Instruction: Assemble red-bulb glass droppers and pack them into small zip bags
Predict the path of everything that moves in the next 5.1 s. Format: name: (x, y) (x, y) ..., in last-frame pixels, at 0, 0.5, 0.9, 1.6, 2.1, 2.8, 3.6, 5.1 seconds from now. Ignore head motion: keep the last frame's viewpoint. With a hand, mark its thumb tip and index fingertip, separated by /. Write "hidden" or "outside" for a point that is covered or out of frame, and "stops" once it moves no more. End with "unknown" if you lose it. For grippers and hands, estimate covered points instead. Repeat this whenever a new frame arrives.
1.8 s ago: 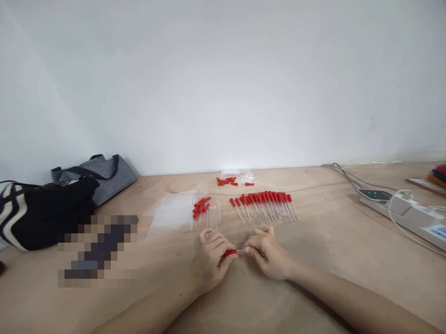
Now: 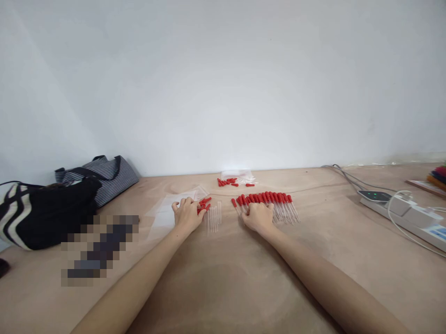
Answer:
red rubber bulb: (200, 209) (207, 235) (209, 243) (231, 237) (229, 239) (228, 240) (230, 244) (229, 246)
glass dropper tube: hidden (219, 215) (220, 209) (244, 238) (242, 239) (241, 239) (243, 244) (241, 245)
left hand: (204, 208)/(200, 211) (201, 236)/(202, 237) (211, 244)/(214, 246) (231, 240)/(237, 239) (232, 241)/(235, 242) (234, 240)/(236, 242) (235, 243)/(237, 245) (234, 247)/(234, 249)
right hand: (244, 210)/(249, 216) (219, 210)/(223, 211) (221, 208)/(224, 210) (257, 243)/(248, 241) (252, 243)/(245, 241) (251, 241)/(247, 242) (250, 243)/(247, 248) (248, 245)/(250, 254)

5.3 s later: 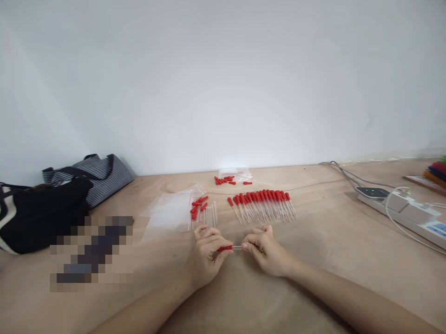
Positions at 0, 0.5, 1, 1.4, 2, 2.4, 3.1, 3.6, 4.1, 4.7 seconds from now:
red rubber bulb: (226, 249) (227, 210) (228, 202) stops
glass dropper tube: (238, 248) (236, 220) (233, 212) stops
red rubber bulb: hidden hidden hidden (191, 199) (224, 247) (229, 239) (226, 240) (226, 245) (227, 249) (225, 243)
glass dropper tube: hidden hidden hidden (213, 213) (245, 214) (249, 228) (239, 241) (238, 244) (239, 249) (237, 244)
left hand: (231, 248)/(232, 250) (201, 219)/(199, 212) (194, 203)/(196, 200) (193, 201)/(196, 198) (220, 249)/(228, 242) (227, 240)/(231, 242) (228, 241)/(232, 242) (232, 245)/(231, 247) (233, 250)/(234, 253) (230, 243)/(232, 247)
right hand: (243, 244)/(246, 257) (236, 219)/(241, 230) (231, 209)/(234, 210) (214, 211)/(217, 210) (249, 215)/(247, 219) (257, 234)/(253, 236) (247, 245)/(238, 244) (247, 244)/(242, 249) (245, 248)/(248, 260) (245, 247)/(243, 253)

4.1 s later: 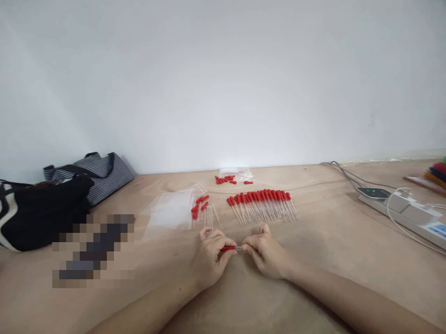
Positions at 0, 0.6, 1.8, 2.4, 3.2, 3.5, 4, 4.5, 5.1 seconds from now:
red rubber bulb: (229, 248) (226, 242) (218, 204) (224, 203) stops
glass dropper tube: (240, 248) (238, 243) hidden hidden (232, 216) stops
red rubber bulb: hidden hidden (205, 198) (213, 219) (224, 237) (227, 241) (228, 245) (230, 250) (224, 244)
glass dropper tube: hidden hidden hidden (231, 201) (238, 236) (238, 240) (238, 245) (239, 249) (238, 243)
left hand: (234, 249)/(235, 252) (231, 242)/(232, 246) (206, 198)/(204, 201) (212, 221)/(213, 221) (227, 239)/(230, 241) (229, 243)/(231, 248) (230, 244)/(237, 249) (232, 249)/(237, 254) (230, 246)/(231, 244)
right hand: (246, 247)/(249, 259) (246, 246)/(244, 252) (218, 215)/(220, 214) (236, 206)/(237, 208) (253, 239)/(244, 239) (249, 242)/(243, 242) (256, 247)/(239, 248) (245, 246)/(242, 253) (244, 245)/(245, 247)

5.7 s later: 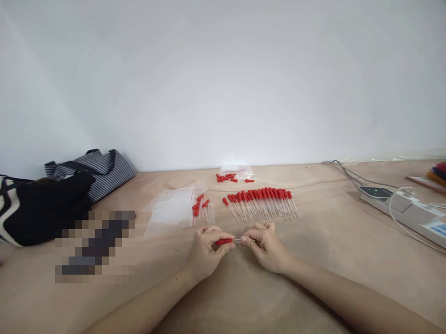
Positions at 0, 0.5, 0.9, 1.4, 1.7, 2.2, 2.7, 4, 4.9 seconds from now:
red rubber bulb: (225, 241) (226, 208) (225, 201) hidden hidden hidden hidden hidden hidden
glass dropper tube: (238, 240) (237, 217) (232, 210) hidden hidden hidden hidden hidden hidden
red rubber bulb: hidden hidden hidden (196, 198) (203, 216) (231, 235) (228, 235) (229, 246) (227, 199)
glass dropper tube: hidden hidden hidden (210, 215) (211, 208) (251, 224) (242, 234) (240, 244) (233, 208)
left hand: (233, 245)/(234, 242) (208, 216)/(206, 209) (207, 202)/(201, 206) (201, 200)/(200, 202) (202, 218)/(201, 220) (233, 238)/(234, 239) (231, 236)/(234, 237) (236, 244)/(237, 250) (195, 208)/(193, 208)
right hand: (242, 237)/(245, 252) (244, 222)/(248, 231) (237, 209)/(240, 212) (212, 213)/(218, 214) (215, 207)/(218, 209) (261, 228)/(254, 229) (252, 238)/(245, 239) (247, 241)/(248, 252) (234, 207)/(235, 209)

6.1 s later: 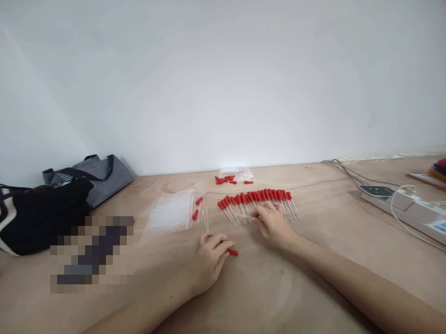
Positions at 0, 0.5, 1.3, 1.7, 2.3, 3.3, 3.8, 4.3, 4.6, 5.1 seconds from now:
red rubber bulb: (232, 251) (227, 243) (225, 246) (226, 248) (228, 253) (230, 200) hidden hidden hidden hidden
glass dropper tube: (248, 218) (247, 235) (238, 245) (238, 246) (238, 252) (235, 209) hidden hidden hidden hidden
red rubber bulb: (195, 214) (195, 214) (195, 214) (195, 214) (195, 214) (195, 214) (194, 212) (196, 214) (225, 244) (228, 244)
glass dropper tube: (207, 218) (207, 218) (207, 218) (207, 218) (207, 218) (207, 218) (206, 216) (213, 202) (244, 227) (241, 244)
left hand: (224, 250)/(235, 248) (228, 245)/(230, 246) (228, 245)/(230, 250) (229, 248)/(230, 254) (231, 252)/(233, 258) (196, 222)/(196, 218) (196, 214)/(195, 213) (194, 218)/(199, 210) (227, 243)/(230, 242) (232, 245)/(234, 246)
right hand: (254, 217)/(253, 221) (260, 236)/(254, 239) (250, 246)/(243, 247) (249, 245)/(246, 250) (244, 246)/(248, 263) (236, 209)/(238, 207) (209, 213)/(215, 213) (218, 209)/(220, 209) (254, 229)/(244, 226) (252, 246)/(241, 244)

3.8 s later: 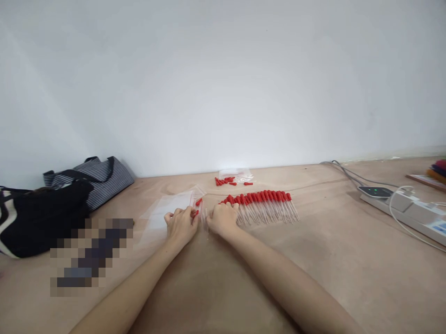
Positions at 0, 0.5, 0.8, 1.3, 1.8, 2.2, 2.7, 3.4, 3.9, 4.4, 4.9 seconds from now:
red rubber bulb: (194, 213) (197, 215) (226, 245) (228, 245) (230, 250) (231, 254) (225, 247) (231, 200) hidden hidden hidden
glass dropper tube: (207, 217) (214, 204) (245, 228) (241, 245) (241, 249) (241, 253) (239, 246) (236, 210) hidden hidden hidden
red rubber bulb: (199, 202) (199, 202) (199, 202) (199, 202) (199, 202) (199, 202) (199, 202) (199, 202) (198, 200) (204, 205) (225, 238)
glass dropper tube: (205, 223) (205, 223) (205, 223) (205, 223) (205, 223) (205, 223) (205, 223) (205, 223) (204, 219) (221, 209) (244, 232)
left hand: (196, 215)/(196, 214) (195, 219)/(200, 211) (228, 244)/(231, 244) (232, 246)/(235, 248) (233, 251)/(236, 255) (236, 255)/(238, 260) (232, 248)/(232, 243) (194, 212)/(193, 209) (201, 200)/(198, 203) (204, 208)/(204, 204) (227, 240)/(230, 239)
right hand: (210, 214)/(215, 215) (219, 211)/(221, 210) (254, 230)/(245, 227) (253, 247)/(242, 245) (251, 247)/(246, 253) (247, 250)/(248, 260) (248, 249)/(245, 249) (237, 209)/(238, 210) (201, 225)/(211, 221) (227, 220)/(227, 220) (260, 239)/(245, 230)

